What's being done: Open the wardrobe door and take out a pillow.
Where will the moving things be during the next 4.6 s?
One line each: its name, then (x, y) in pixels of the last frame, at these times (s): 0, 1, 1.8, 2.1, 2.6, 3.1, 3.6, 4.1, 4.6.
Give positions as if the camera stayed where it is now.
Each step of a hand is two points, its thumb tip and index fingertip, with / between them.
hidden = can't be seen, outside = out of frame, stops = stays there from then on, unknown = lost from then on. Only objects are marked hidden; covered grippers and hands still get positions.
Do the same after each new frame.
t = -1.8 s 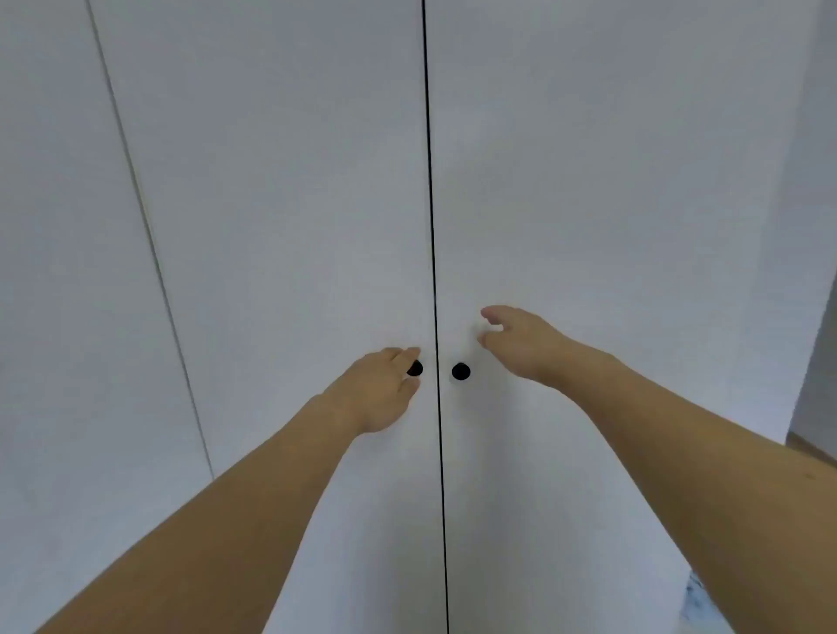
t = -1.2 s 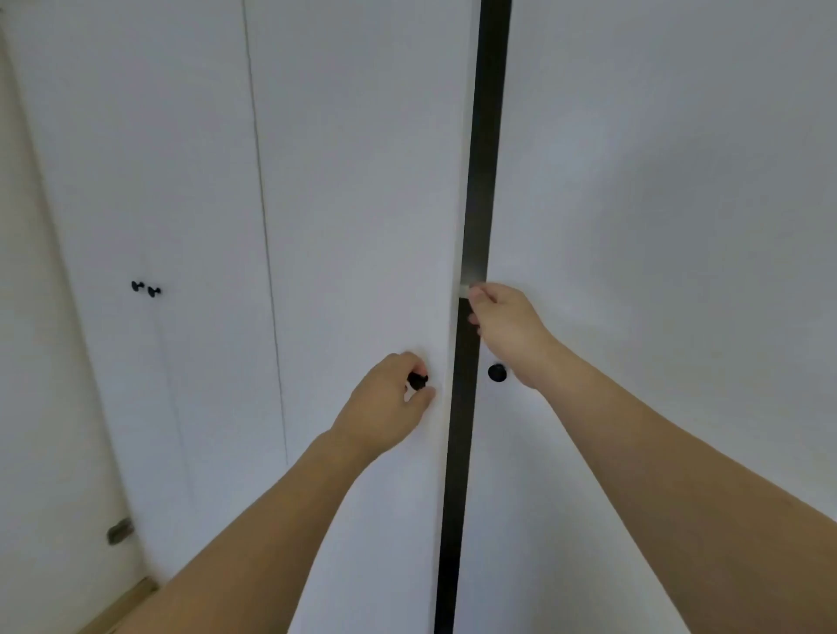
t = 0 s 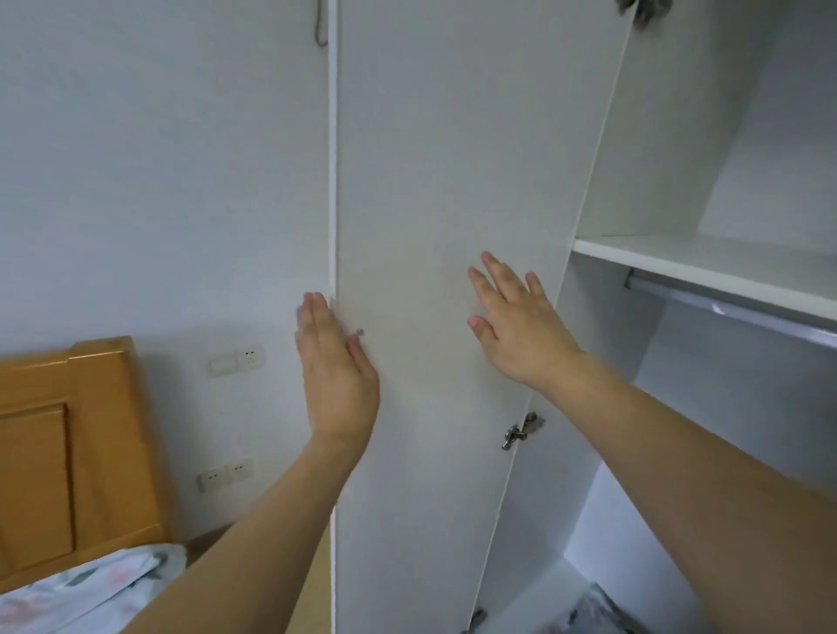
white wardrobe door with black knob, left-hinged: (438, 327) outside stops
white floral pillow: (595, 614) (595, 614) (595, 614) (595, 614) (595, 614) (595, 614) (595, 614) (595, 614) outside
left hand: (350, 334)/(321, 296) outside unknown
right hand: (475, 312)/(475, 264) outside unknown

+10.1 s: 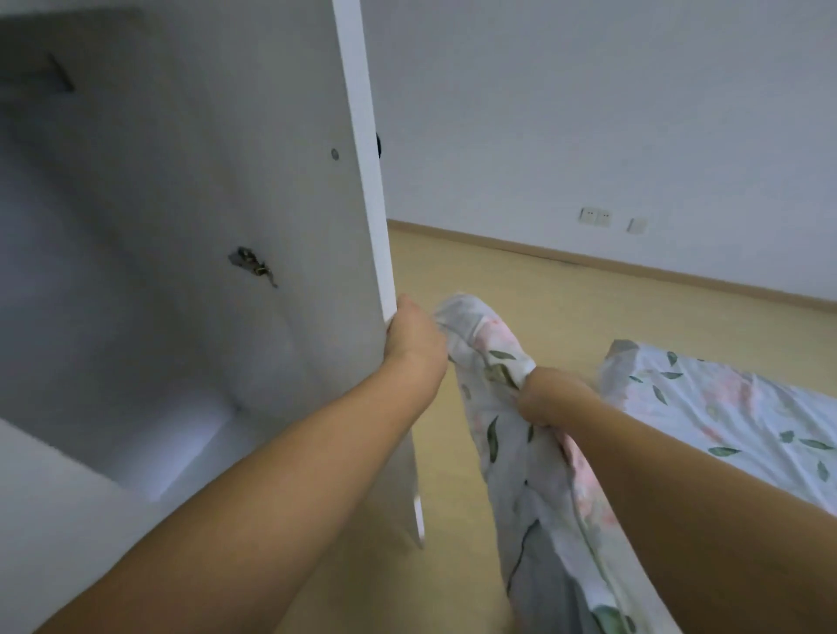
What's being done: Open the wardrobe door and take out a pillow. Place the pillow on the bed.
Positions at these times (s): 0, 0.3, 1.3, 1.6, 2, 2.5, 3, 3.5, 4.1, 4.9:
white wardrobe door with black knob, right-hinged: (301, 222) (218, 251) (76, 248) (58, 235) (58, 235) hidden hidden hidden hidden hidden
white floral pillow: (543, 490) (432, 493) (262, 550) (277, 552) (415, 506) (632, 611) outside hidden hidden hidden
left hand: (411, 354)/(412, 341) (266, 432)/(278, 377) (88, 427)/(91, 377) (168, 414)/(160, 367) (380, 443)/(412, 390) (600, 480)/(617, 501) outside unknown
right hand: (526, 409)/(534, 396) (416, 413)/(420, 397) (260, 476)/(277, 452) (296, 476)/(306, 472) (452, 470)/(459, 473) (689, 626)/(675, 621) outside unknown

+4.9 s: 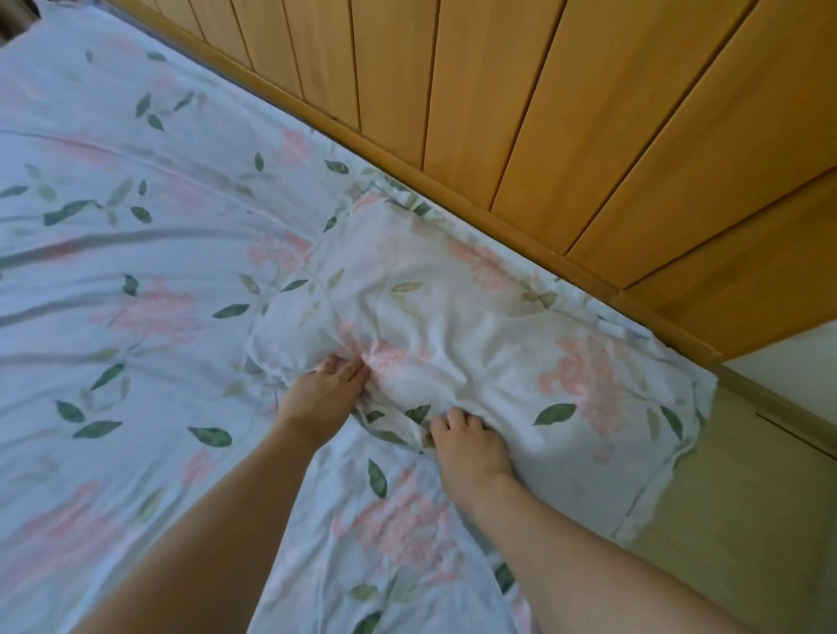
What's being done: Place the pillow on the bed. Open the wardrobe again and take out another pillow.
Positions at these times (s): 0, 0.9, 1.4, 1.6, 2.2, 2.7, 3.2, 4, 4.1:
white floral pillow: (471, 359) (488, 387) (522, 428) (522, 428) hidden hidden hidden hidden hidden
left hand: (345, 385)/(365, 359) (437, 389)/(432, 358) outside outside unknown
right hand: (451, 451)/(442, 423) (534, 436)/(535, 401) outside unknown

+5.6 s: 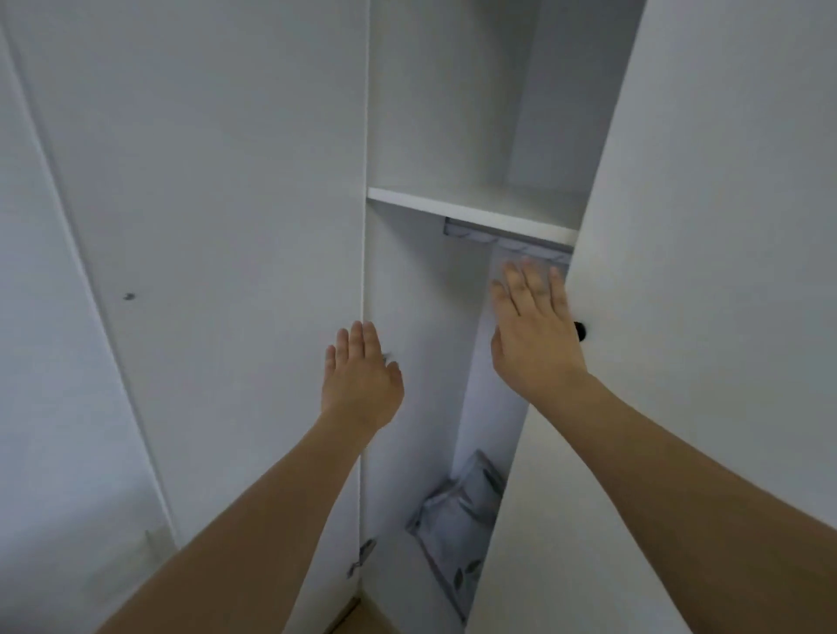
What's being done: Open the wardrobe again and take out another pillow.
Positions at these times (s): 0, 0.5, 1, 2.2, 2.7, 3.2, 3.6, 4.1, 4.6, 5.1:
white wardrobe door with black knob, right-hinged: (693, 327) (693, 327) (694, 339) outside hidden outside stops
white floral pillow: (460, 536) (460, 536) (460, 536) (460, 536) (460, 536) (460, 536) (460, 536) (460, 536) (460, 536) (481, 557)
left hand: (387, 359)/(359, 324) (542, 321)/(562, 327) (535, 358)/(542, 373) unknown
right hand: (501, 325)/(499, 272) (571, 265)/(580, 201) (562, 263)/(566, 195) unknown

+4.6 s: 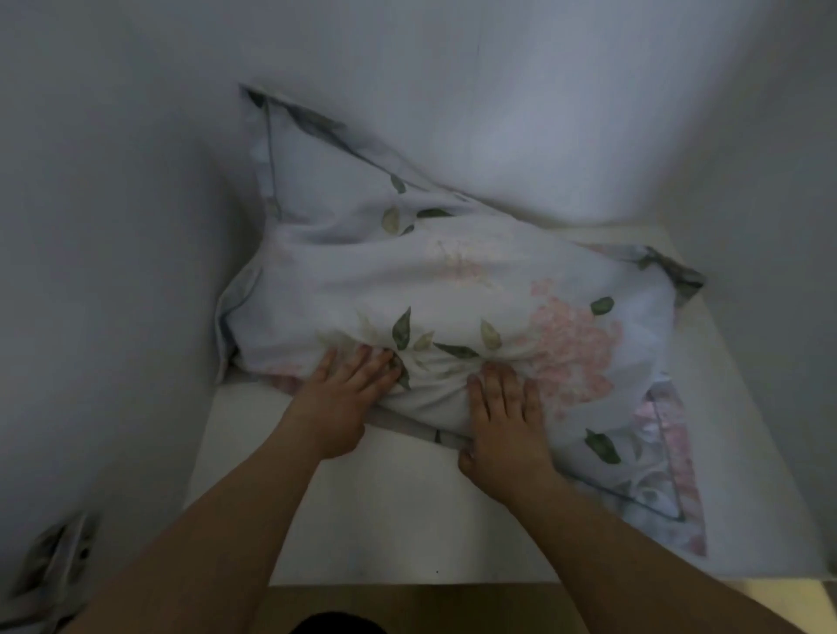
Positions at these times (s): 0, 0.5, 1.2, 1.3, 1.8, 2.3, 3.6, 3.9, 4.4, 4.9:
white floral pillow: (451, 320) (452, 309) (446, 314) (445, 309) outside hidden hidden hidden hidden hidden
left hand: (357, 414)/(396, 361) (395, 379)/(406, 326) (397, 349)/(391, 356) (404, 350)/(404, 329) unknown
right hand: (459, 445)/(475, 370) (438, 418)/(475, 344) (498, 399)/(498, 361) (493, 348)/(491, 318) unknown

